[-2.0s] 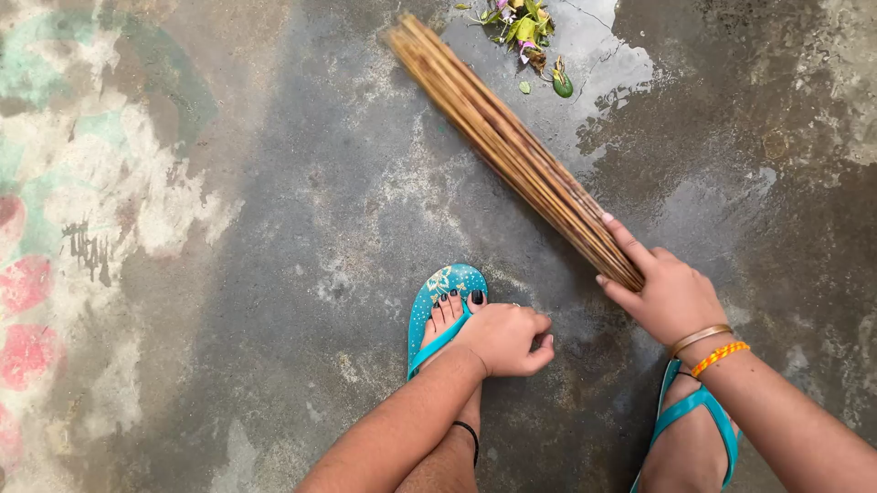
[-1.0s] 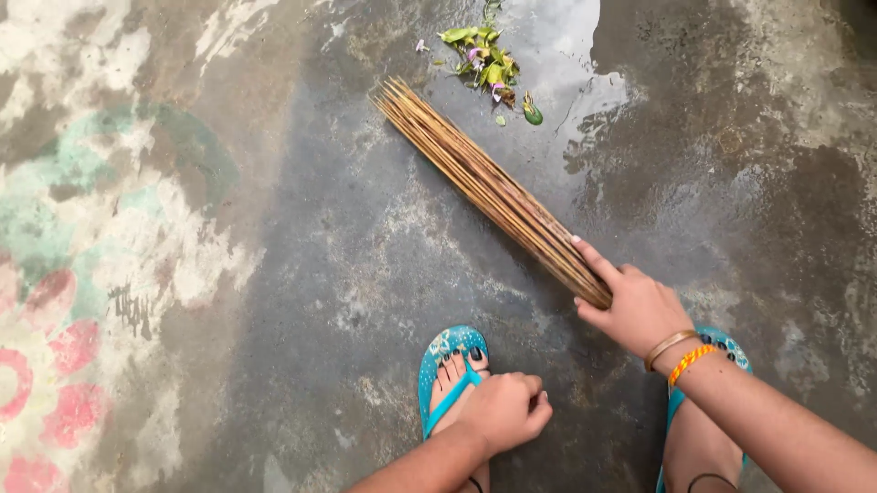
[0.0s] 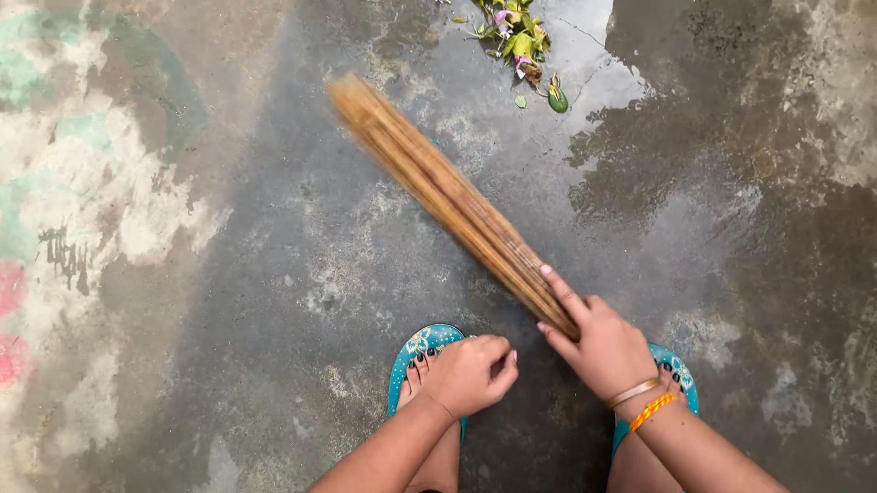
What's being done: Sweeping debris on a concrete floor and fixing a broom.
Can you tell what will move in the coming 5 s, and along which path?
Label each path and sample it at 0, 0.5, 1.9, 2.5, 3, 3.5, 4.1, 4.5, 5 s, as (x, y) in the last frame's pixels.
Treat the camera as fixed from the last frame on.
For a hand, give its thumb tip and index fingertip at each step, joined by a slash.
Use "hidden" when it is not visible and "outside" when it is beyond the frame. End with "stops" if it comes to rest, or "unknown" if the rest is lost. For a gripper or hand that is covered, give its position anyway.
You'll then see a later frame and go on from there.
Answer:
brown stick broom: (456, 210) (445, 219) (516, 168) (517, 157) (489, 207) (463, 233) (456, 249) (457, 232) (504, 159)
left hand: (513, 358)/(499, 364) (504, 340)/(493, 347) (503, 336)/(496, 345) (503, 335)/(496, 342) stops
right hand: (544, 331)/(545, 263) (546, 345)/(547, 281) (580, 309)/(602, 241) (577, 279)/(597, 212) (583, 330)/(588, 266) (566, 344)/(559, 281) (573, 355)/(559, 294) (571, 355)/(562, 286) (581, 302)/(595, 235)

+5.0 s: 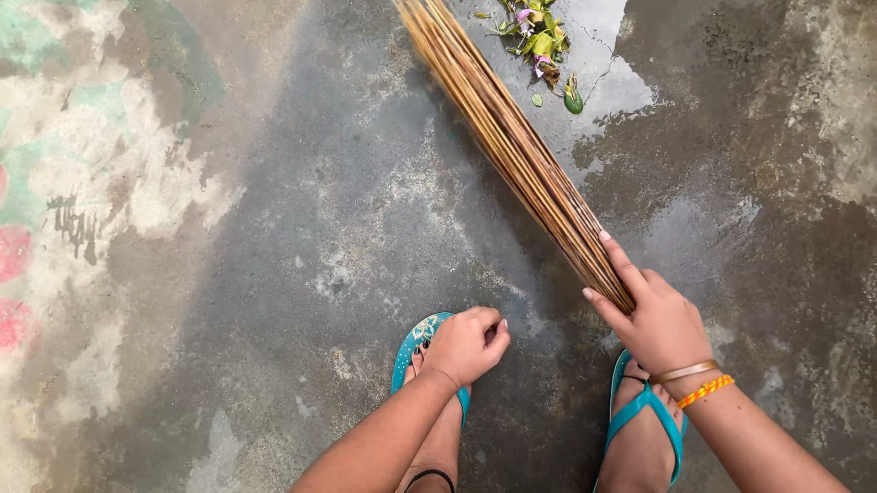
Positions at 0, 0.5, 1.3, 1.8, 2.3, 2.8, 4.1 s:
brown stick broom: (521, 153) (503, 170) (453, 192) (537, 163) (510, 187) (451, 242) (501, 211)
right hand: (589, 298)/(607, 233) (578, 302)/(589, 237) (554, 335)/(558, 261) (599, 298)/(619, 236) (594, 311)/(599, 252) (564, 344)/(555, 289) (606, 326)/(602, 268)

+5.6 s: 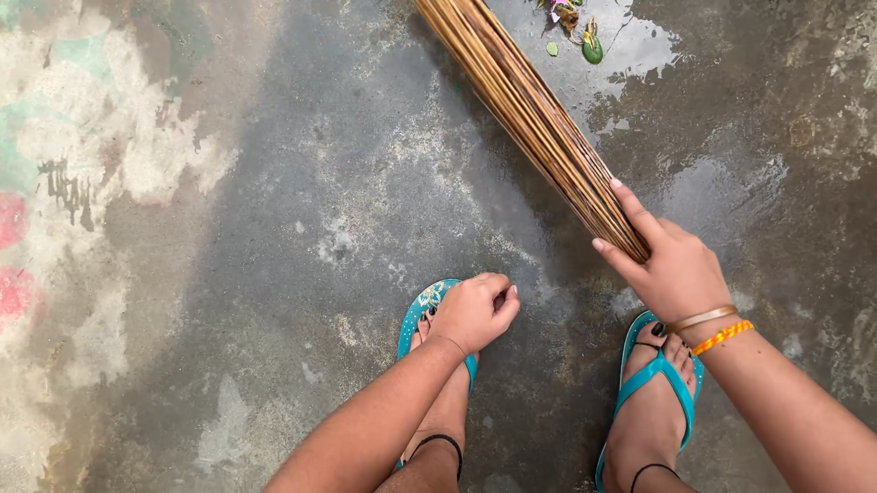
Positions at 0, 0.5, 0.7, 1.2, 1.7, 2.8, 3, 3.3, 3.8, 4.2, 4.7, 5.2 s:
brown stick broom: (534, 120) (525, 143) (523, 141) (547, 144) (528, 153) (435, 180) (507, 138) (477, 214) (536, 158) (561, 150) (457, 188) (470, 170)
left hand: (511, 292)/(504, 301) (509, 292)/(500, 302) (510, 293)/(500, 302) (510, 292)/(499, 300) (512, 292)/(504, 300) (513, 293)/(505, 298) (513, 292)/(505, 299) (514, 293)/(503, 301) (511, 293)/(501, 300) (511, 294)/(502, 301) (514, 297)/(505, 303) (532, 318)/(527, 307)
right hand: (596, 248)/(616, 178) (621, 272)/(626, 209) (624, 285)/(633, 216) (641, 283)/(650, 217) (620, 286)/(632, 223) (550, 286)/(541, 225) (594, 270)/(599, 205) (598, 321)/(580, 256) (630, 294)/(638, 224) (638, 281)/(647, 216) (567, 280)/(543, 218) (570, 281)/(560, 215)

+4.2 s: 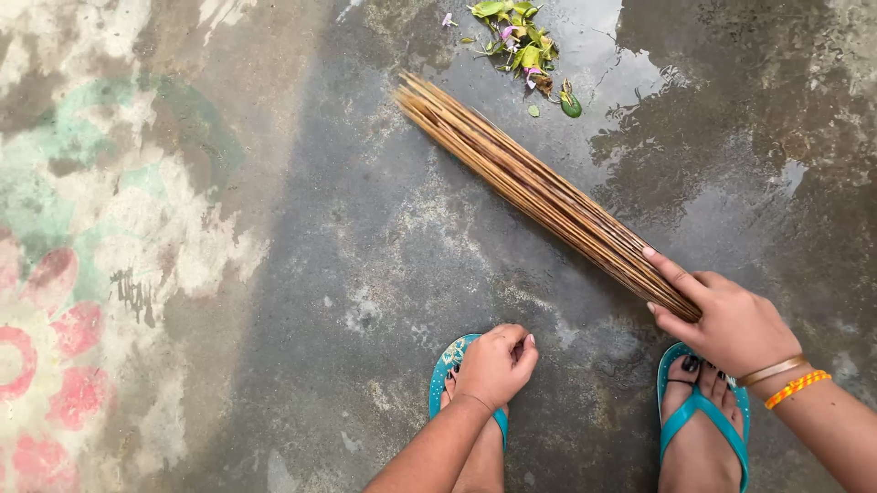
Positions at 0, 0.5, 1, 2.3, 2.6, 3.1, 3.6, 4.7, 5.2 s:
brown stick broom: (551, 201) (458, 250) (469, 231) (495, 231) (495, 231) (495, 231) (480, 227) (438, 271) (483, 179)
left hand: (530, 340)/(523, 348) (534, 343)/(526, 349) (553, 363)/(547, 352) (598, 335)/(587, 319) (599, 339)/(585, 333) (611, 329)/(606, 314) (549, 321)/(549, 288) (546, 379)/(535, 375) (550, 381)/(536, 380)
right hand: (654, 314)/(650, 248) (580, 322)/(545, 265) (585, 322)/(563, 259) (574, 411)/(571, 323) (574, 384)/(565, 306) (616, 319)/(601, 290) (614, 308)/(630, 256) (584, 335)/(545, 280) (592, 293)/(589, 224)

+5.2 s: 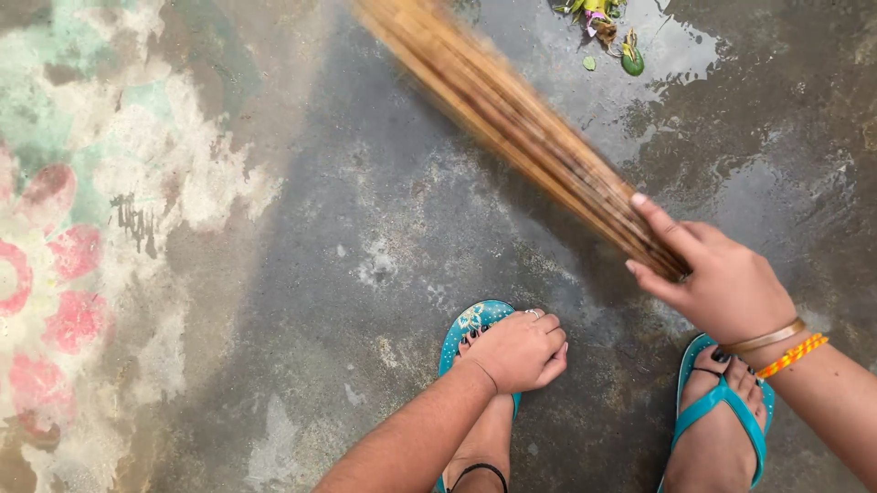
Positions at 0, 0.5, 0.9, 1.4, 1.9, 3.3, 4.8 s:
brown stick broom: (528, 133) (530, 119) (466, 227) (507, 222) (513, 176) (483, 230) (651, 165)
right hand: (627, 270)/(637, 195) (614, 247)/(618, 175) (592, 323)/(565, 270) (634, 327)/(609, 265) (628, 315)/(624, 250) (610, 332)/(591, 278) (759, 294)/(768, 229)

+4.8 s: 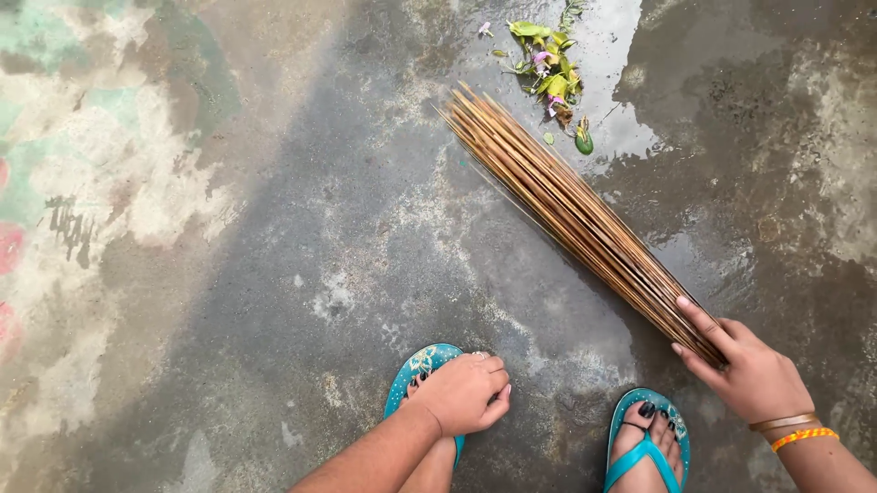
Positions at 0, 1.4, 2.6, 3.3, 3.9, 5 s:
brown stick broom: (589, 229) (689, 155) (558, 245) (691, 206) (664, 218) (667, 238)
left hand: (505, 395)/(492, 392) (486, 269)/(479, 273) (493, 260)/(491, 269) (508, 266)/(505, 272) (510, 273)/(508, 279) (517, 277)/(509, 283)
right hand: (675, 353)/(683, 296) (717, 248)/(744, 194) (641, 347)/(632, 283) (699, 346)/(742, 299) (679, 351)/(713, 309) (681, 351)/(715, 311)

